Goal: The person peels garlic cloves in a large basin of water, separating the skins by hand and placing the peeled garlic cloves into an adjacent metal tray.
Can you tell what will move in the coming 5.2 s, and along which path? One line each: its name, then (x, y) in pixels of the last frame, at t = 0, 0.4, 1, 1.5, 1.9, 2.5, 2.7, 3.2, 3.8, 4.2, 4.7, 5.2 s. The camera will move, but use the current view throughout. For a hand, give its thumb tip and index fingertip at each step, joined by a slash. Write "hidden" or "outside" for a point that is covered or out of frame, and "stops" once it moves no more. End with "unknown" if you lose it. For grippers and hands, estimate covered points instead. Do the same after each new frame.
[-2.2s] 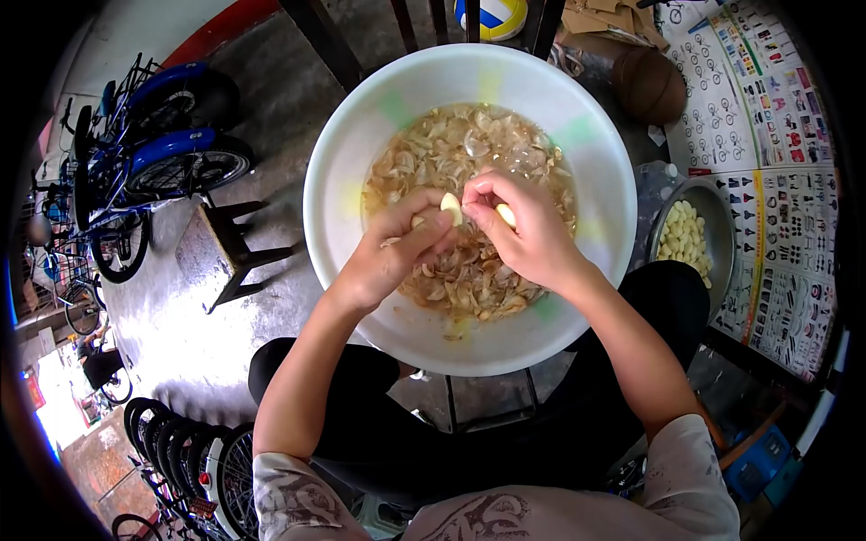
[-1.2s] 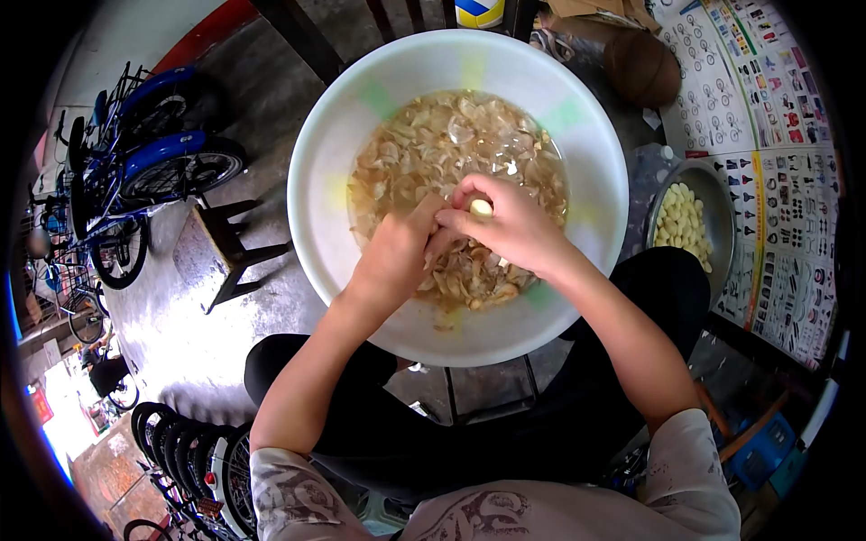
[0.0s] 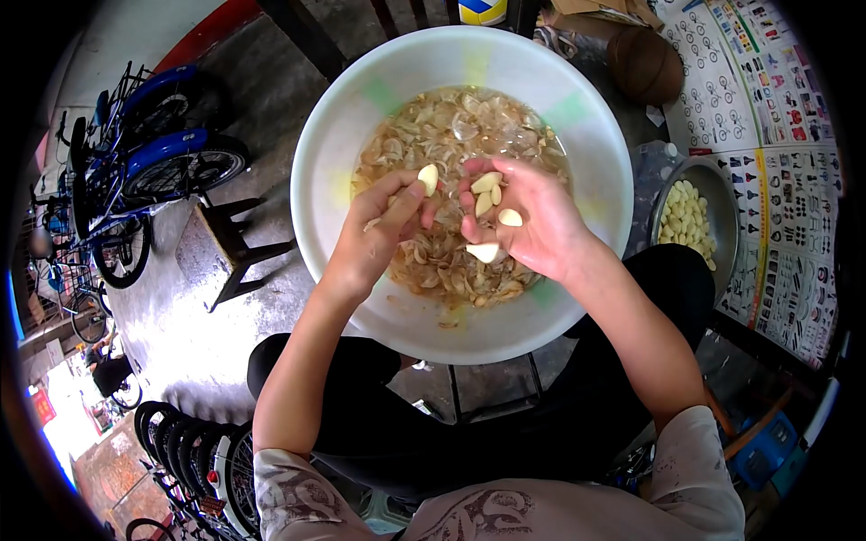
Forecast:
handful of peeled garlic cloves: (490, 203) (483, 225) (489, 222) (489, 232) (490, 239) (739, 228) (723, 231) hidden hidden hidden hidden hidden
left hand: (420, 184)/(437, 190) (460, 219)/(467, 192) (388, 164)/(404, 163) (384, 181)/(392, 159) (367, 174)/(372, 156) (415, 199)/(421, 164) (415, 204)/(417, 175) (407, 191)/(405, 164) (408, 194)/(408, 164) (399, 191)/(400, 183) (404, 241)/(411, 185) (411, 261)/(418, 246)
right hand: (500, 154)/(465, 168) (483, 170)/(455, 185) (477, 171)/(460, 191) (472, 264)/(482, 246) (469, 246)/(472, 231) (749, 198)/(743, 194) (711, 225)/(710, 221) (705, 236)/(716, 233) (708, 255)/(709, 248) (724, 207)/(721, 188) (443, 243)/(434, 204) (445, 269)/(428, 247)

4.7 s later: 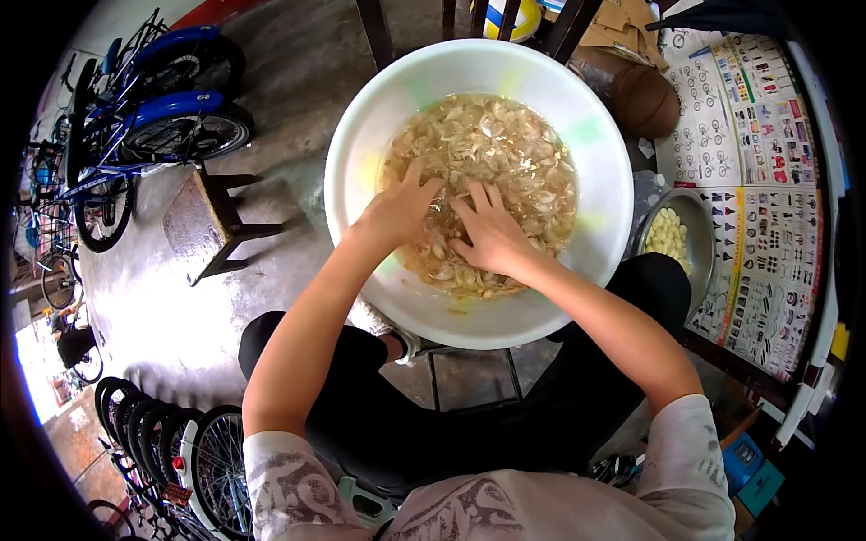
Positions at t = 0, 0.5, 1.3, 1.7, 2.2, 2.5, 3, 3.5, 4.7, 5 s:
left hand: (419, 231)/(433, 178) (425, 249)/(431, 237) (435, 211)/(444, 194) (458, 232)/(451, 217) (446, 212)/(453, 202) (446, 205)/(451, 194) (422, 212)/(437, 178) (435, 246)/(436, 241) (432, 234)/(430, 214) (386, 228)/(412, 201)
right hand: (456, 237)/(454, 198) (458, 260)/(441, 239) (454, 223)/(443, 237) (469, 213)/(458, 224) (465, 213)/(460, 213) (489, 228)/(487, 200) (461, 197)/(463, 177) (448, 254)/(444, 257) (463, 279)/(443, 241) (462, 269)/(444, 234)

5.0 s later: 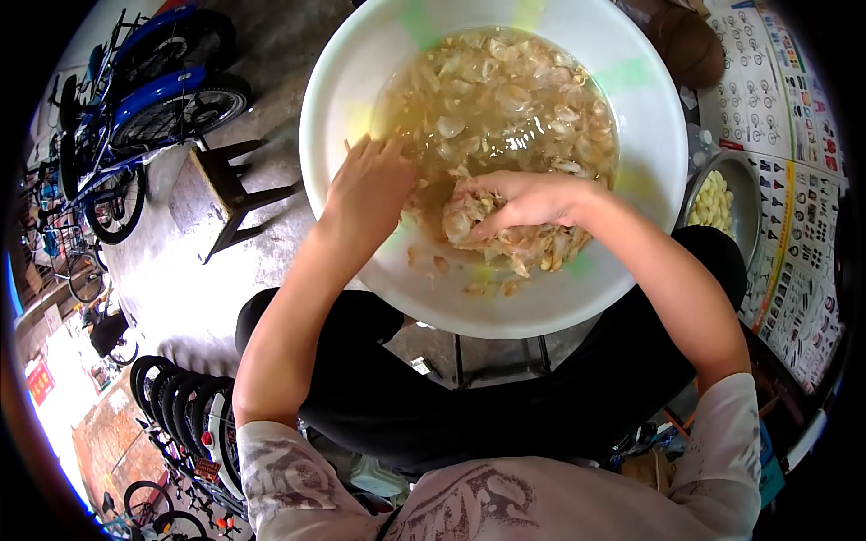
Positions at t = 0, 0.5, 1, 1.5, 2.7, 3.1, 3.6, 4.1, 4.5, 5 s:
clump of wet garlic skins: (476, 216) (471, 216) (474, 219) (489, 197) (486, 195) (485, 196) (485, 199) (485, 198) (484, 197) (478, 186)
clump of wet garlic skins: hidden (393, 109) (401, 117) (371, 108) (406, 102) (409, 88) (406, 99) (395, 96) (397, 89) (424, 125)
left hand: (387, 193)/(415, 159) (421, 102)/(412, 127) (407, 80)/(412, 112) (351, 45)/(365, 96) (402, 72)/(411, 77) (408, 80)/(407, 64) (427, 94)/(423, 84) (405, 92)/(408, 79) (396, 105)/(399, 67) (406, 154)/(418, 110)
right hand: (475, 243)/(457, 196) (470, 245)/(456, 193) (473, 250)/(456, 198) (487, 214)/(467, 171) (485, 210)/(473, 163) (481, 210)/(475, 161) (478, 213)/(471, 164) (480, 213)/(472, 165) (481, 214)/(473, 166) (478, 204)/(465, 156)

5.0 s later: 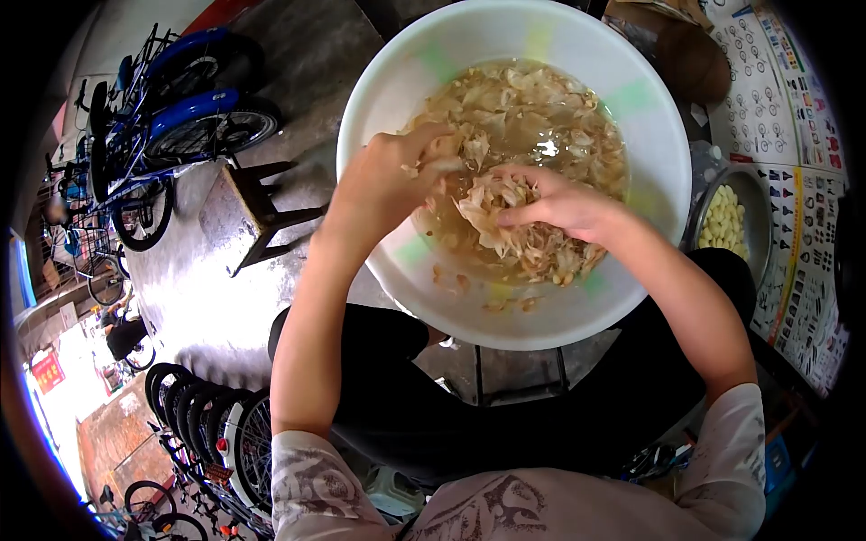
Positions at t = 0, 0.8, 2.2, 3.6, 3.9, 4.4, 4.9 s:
clump of wet garlic skins: (498, 208) (520, 198) hidden hidden hidden hidden hidden
garlic clove: hidden (471, 162) (489, 147) (492, 151) (469, 133) (492, 147) (498, 149)
left hand: (433, 178)/(443, 139) (476, 182)/(467, 157) (489, 153)/(487, 151) (499, 162)/(503, 142) (472, 143)/(485, 130) (491, 154)/(489, 137) (494, 160)/(492, 151)
right hand: (498, 224)/(486, 181) (533, 225)/(525, 182) (535, 165)/(551, 164) (510, 153)/(522, 147) (514, 157)/(517, 153) (509, 150)/(500, 122) (520, 147)/(512, 110)

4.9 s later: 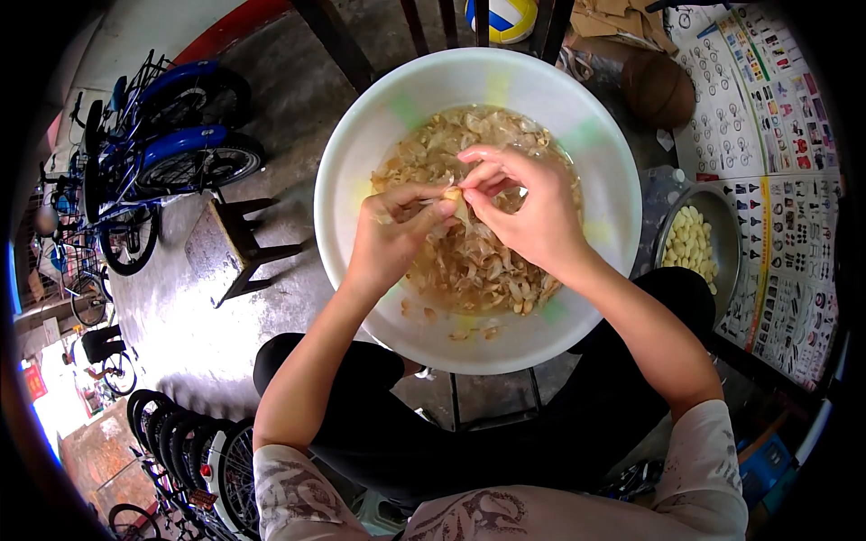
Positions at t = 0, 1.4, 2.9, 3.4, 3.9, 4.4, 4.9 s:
garlic clove: (453, 195) (467, 217) (467, 227) (448, 207) (454, 206) (456, 209) (414, 182)
left hand: (450, 205)/(450, 195) (462, 237)/(464, 215) (459, 232)/(471, 225) (454, 219)/(451, 203) (440, 204)/(459, 199) (452, 221)/(458, 204) (397, 173)/(412, 161)
right hand: (471, 193)/(462, 161) (475, 225)/(483, 218) (480, 228)/(480, 215) (472, 222)/(485, 215) (471, 210)/(459, 187) (472, 214)/(478, 205) (495, 213)/(491, 202)

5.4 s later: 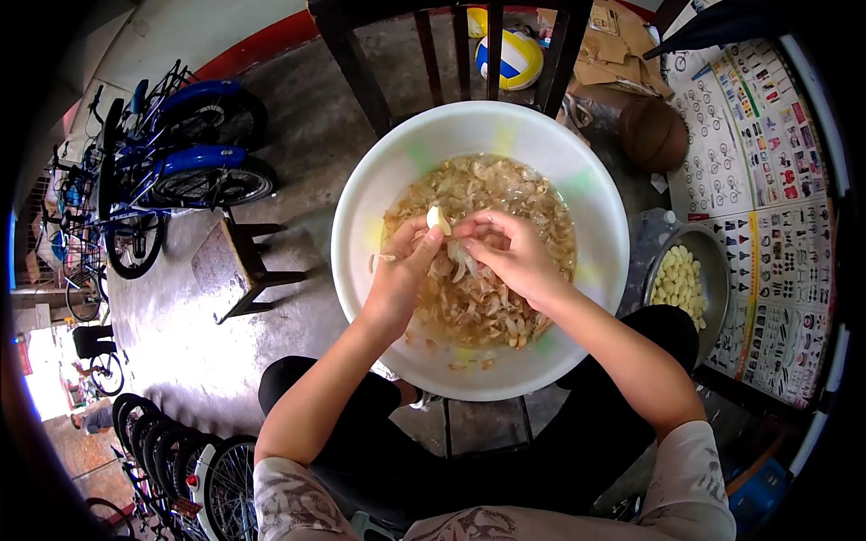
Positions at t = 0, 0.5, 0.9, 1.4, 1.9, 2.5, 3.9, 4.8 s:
left hand: (439, 229)/(453, 222) (438, 275)/(442, 266) (430, 265)/(425, 248) (443, 264)/(436, 234) (419, 250)/(404, 235) (442, 273)/(430, 272) (430, 250)/(424, 246) (440, 257)/(445, 224)
right hand: (461, 244)/(459, 230) (503, 277)/(494, 271) (497, 257)/(496, 244) (440, 269)/(443, 269) (506, 253)/(494, 242) (509, 290)/(494, 290) (472, 360)/(468, 344) (468, 250)/(459, 238)

